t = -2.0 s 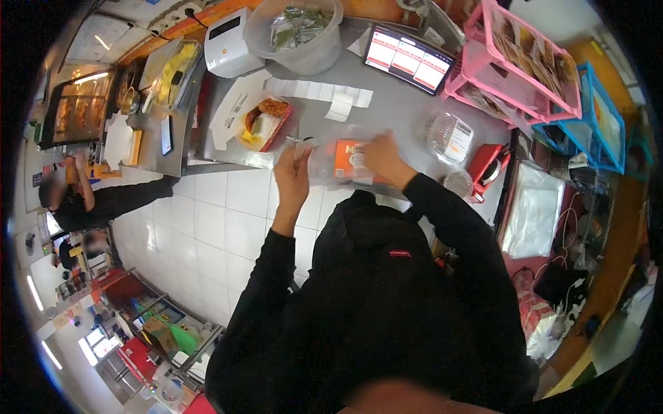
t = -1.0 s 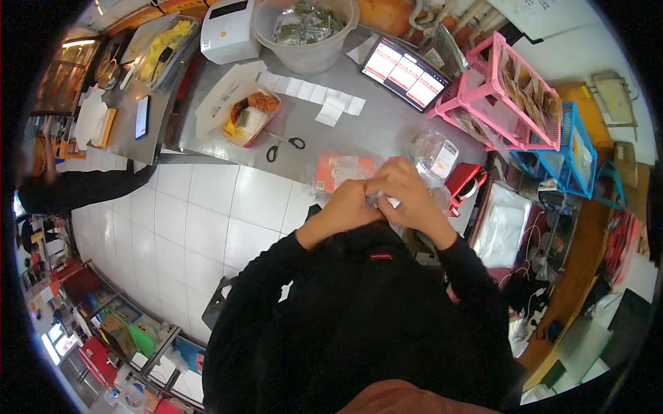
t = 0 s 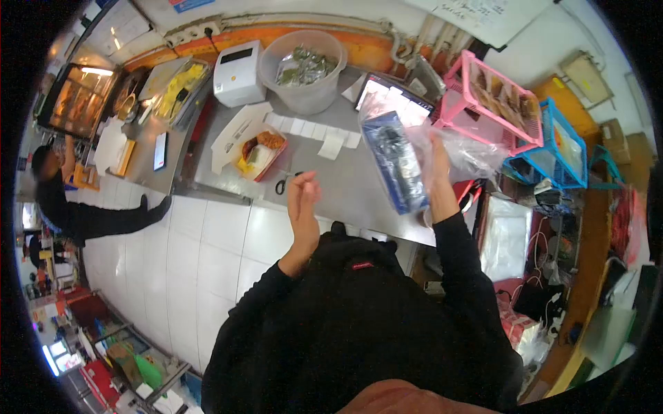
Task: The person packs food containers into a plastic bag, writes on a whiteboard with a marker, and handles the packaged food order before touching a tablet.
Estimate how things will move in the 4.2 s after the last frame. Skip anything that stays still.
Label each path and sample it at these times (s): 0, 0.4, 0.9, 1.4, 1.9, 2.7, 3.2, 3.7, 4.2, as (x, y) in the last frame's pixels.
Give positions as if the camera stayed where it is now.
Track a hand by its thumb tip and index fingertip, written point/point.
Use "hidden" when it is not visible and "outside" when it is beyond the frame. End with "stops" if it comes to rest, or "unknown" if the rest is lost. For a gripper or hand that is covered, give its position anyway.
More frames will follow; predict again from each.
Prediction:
orange and navy food box: (396, 162) (407, 169) (402, 163) (366, 183) (384, 164) (369, 198) stops
clear plastic bag: (412, 157) (421, 148) (421, 144) (408, 183) (397, 133) (381, 195) (381, 195) (371, 195) (354, 193)
black drinking straw: hidden hidden hidden hidden hidden hidden (587, 208) (500, 177) hidden
left hand: (316, 187)/(317, 175) (403, 187)/(353, 123) (378, 224)/(390, 188) (362, 246)/(379, 223) (391, 211)/(392, 179) (372, 180)/(371, 178) (374, 180)/(365, 189) (357, 196)/(356, 195) (324, 197)/(324, 197)
right hand: (429, 132)/(415, 131) (458, 106)/(432, 107) (478, 116)/(448, 93) (425, 187)/(416, 139) (415, 64)/(399, 75) (533, 181)/(540, 177) (600, 219)/(598, 216) (545, 196)/(543, 181) (353, 193)/(350, 186)

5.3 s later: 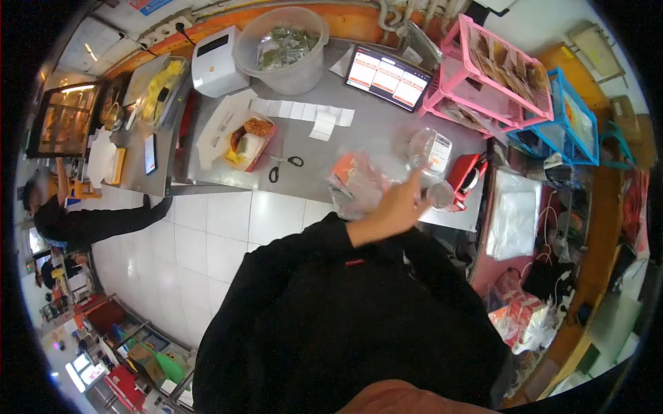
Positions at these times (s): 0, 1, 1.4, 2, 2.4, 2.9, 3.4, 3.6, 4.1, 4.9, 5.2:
orange and navy food box: (357, 181) (385, 209) (440, 147) (417, 191) (388, 193) (384, 194) (373, 195) (371, 202) (374, 194) stops
clear plastic bag: (363, 186) (405, 233) (460, 128) (405, 166) (372, 177) (378, 192) (373, 190) (378, 189) (362, 179) stops
left hand: (426, 204)/(424, 166) (373, 170)/(392, 170) (423, 202)/(428, 192) (399, 175)/(399, 173) (382, 187)/(383, 193) (383, 202)/(384, 193) (378, 192)/(378, 186) (382, 191)/(387, 182) (373, 184)/(372, 184) (372, 187)/(369, 182) (370, 189)/(367, 183)
right hand: (358, 195)/(361, 174) (414, 223)/(415, 209) (482, 182)/(480, 153) (472, 160)/(471, 150) (509, 147)/(511, 146) (484, 144)/(486, 134) (390, 192)/(389, 185) (389, 196)/(390, 189) (380, 195)/(383, 190) stops

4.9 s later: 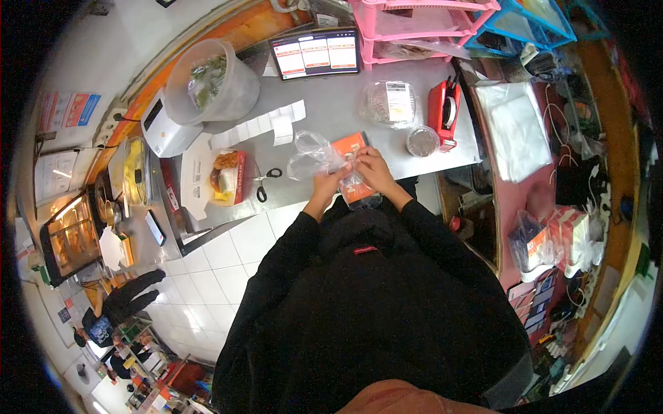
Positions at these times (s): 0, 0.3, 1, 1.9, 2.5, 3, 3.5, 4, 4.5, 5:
orange and navy food box: (355, 170) (354, 168) (355, 169) (351, 164) (338, 142) (331, 144) stops
clear plastic bag: (337, 164) (338, 165) (338, 165) (335, 163) (326, 137) (319, 136) stops
clear plastic bag: hidden hidden hidden hidden (519, 129) (526, 132) (530, 146) (534, 151) (447, 135) (442, 126)
left hand: (348, 167)/(344, 162) (347, 169)/(343, 165) (347, 167)/(345, 162) (338, 167)/(337, 163) (332, 141)/(320, 133) (306, 171)/(298, 167) (487, 138)/(509, 129) (446, 138)/(461, 127) (459, 138)/(457, 133) (401, 117)/(406, 97)
right hand: (356, 165)/(357, 164) (357, 165)/(357, 165) (355, 165)/(356, 164) (363, 171)/(361, 169) (515, 144)/(516, 144) (553, 130)/(547, 132) (566, 139)/(557, 124) (575, 147)/(565, 140) (455, 159)/(472, 155) (459, 124)/(454, 98)

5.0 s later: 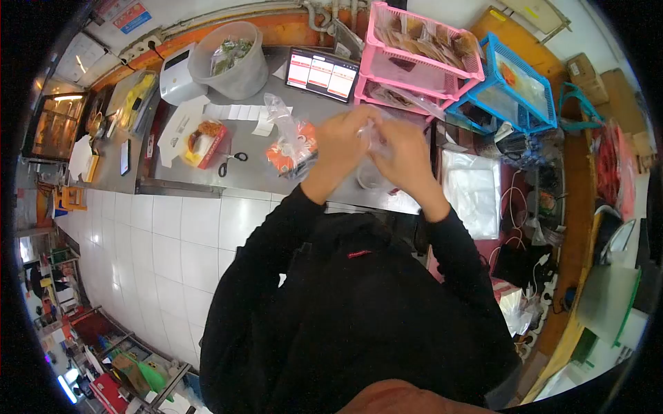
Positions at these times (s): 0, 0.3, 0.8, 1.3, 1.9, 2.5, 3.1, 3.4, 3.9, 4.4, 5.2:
clear plastic bag: (373, 140) (363, 161) (356, 162) (326, 191) (333, 184) (330, 188) (378, 146) (371, 178) (395, 162) (466, 141) (336, 149)
small lidded plastic cup: (371, 174) (371, 174) (371, 174) (368, 173) (338, 176) (342, 182) (344, 174) (346, 169) (357, 165) (417, 143) (351, 177)
left hand: (342, 123)/(350, 108) (296, 141)/(310, 124) (314, 176)/(311, 146) (289, 236)/(288, 195) (316, 214)/(314, 172) (303, 212)/(310, 178) (391, 164)/(380, 113) (440, 236)/(437, 171) (336, 158)/(360, 171) (387, 185)/(393, 177) (344, 176)/(342, 182)
right hand: (390, 146)/(390, 122) (437, 139)/(428, 124) (400, 160)/(400, 151) (370, 187)/(368, 160) (347, 187)/(342, 155) (350, 196)/(347, 168) (388, 167)/(387, 131) (351, 178)/(347, 167) (392, 131)/(372, 141) (398, 114)/(395, 100) (451, 122)/(450, 120)

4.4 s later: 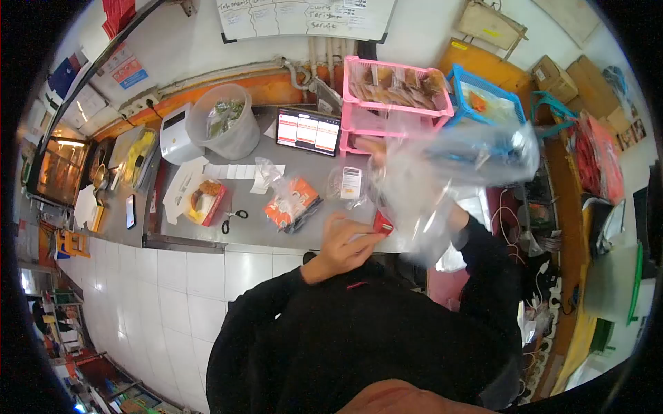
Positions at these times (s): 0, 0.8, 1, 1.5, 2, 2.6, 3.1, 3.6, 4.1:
clear plastic bag: (435, 181) (328, 202) (320, 203) (338, 207) (344, 232) (336, 192) (313, 202) stops
small lidded plastic cup: (392, 191) (344, 226) (343, 226) (344, 224) (344, 224) (344, 224) hidden hidden hidden
left hand: (370, 231)/(374, 224) (337, 226)/(336, 232) (333, 224)/(333, 232) (327, 233)/(325, 226) (325, 224)/(328, 217) (336, 218)/(334, 216) (330, 221)/(331, 219) (330, 225)/(329, 220) (328, 226)/(327, 221)
right hand: (373, 169)/(370, 156) (431, 159)/(430, 157) (426, 165)/(423, 162) (452, 144)/(453, 140) (340, 224)/(338, 220) (343, 224)/(344, 216) (342, 222)/(340, 220) (342, 222)/(340, 227) (341, 224)/(338, 227)

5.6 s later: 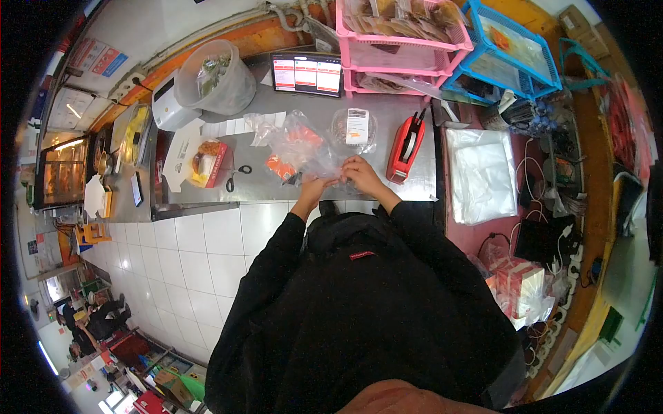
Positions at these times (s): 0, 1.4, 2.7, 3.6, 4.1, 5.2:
orange and navy food box: (294, 154) (294, 154) (326, 175) (344, 177) hidden (364, 172)
clear plastic bag: (285, 148) (285, 148) (318, 168) (346, 160) (358, 140) (355, 167)
clear plastic bag: (316, 153) (335, 152) (303, 172) stops
small lidded plastic cup: hidden (328, 172) hidden hidden hidden (301, 150)
left hand: (332, 176)/(332, 168) (331, 169)/(321, 153) (281, 156)/(281, 150) (313, 179)/(309, 174) (355, 153)/(344, 144) (342, 150)/(347, 154)
right hand: (344, 173)/(343, 178) (316, 141)/(315, 129) (293, 146)/(291, 139) (348, 174)/(335, 134) (359, 171)/(364, 124) (464, 100)/(467, 99)

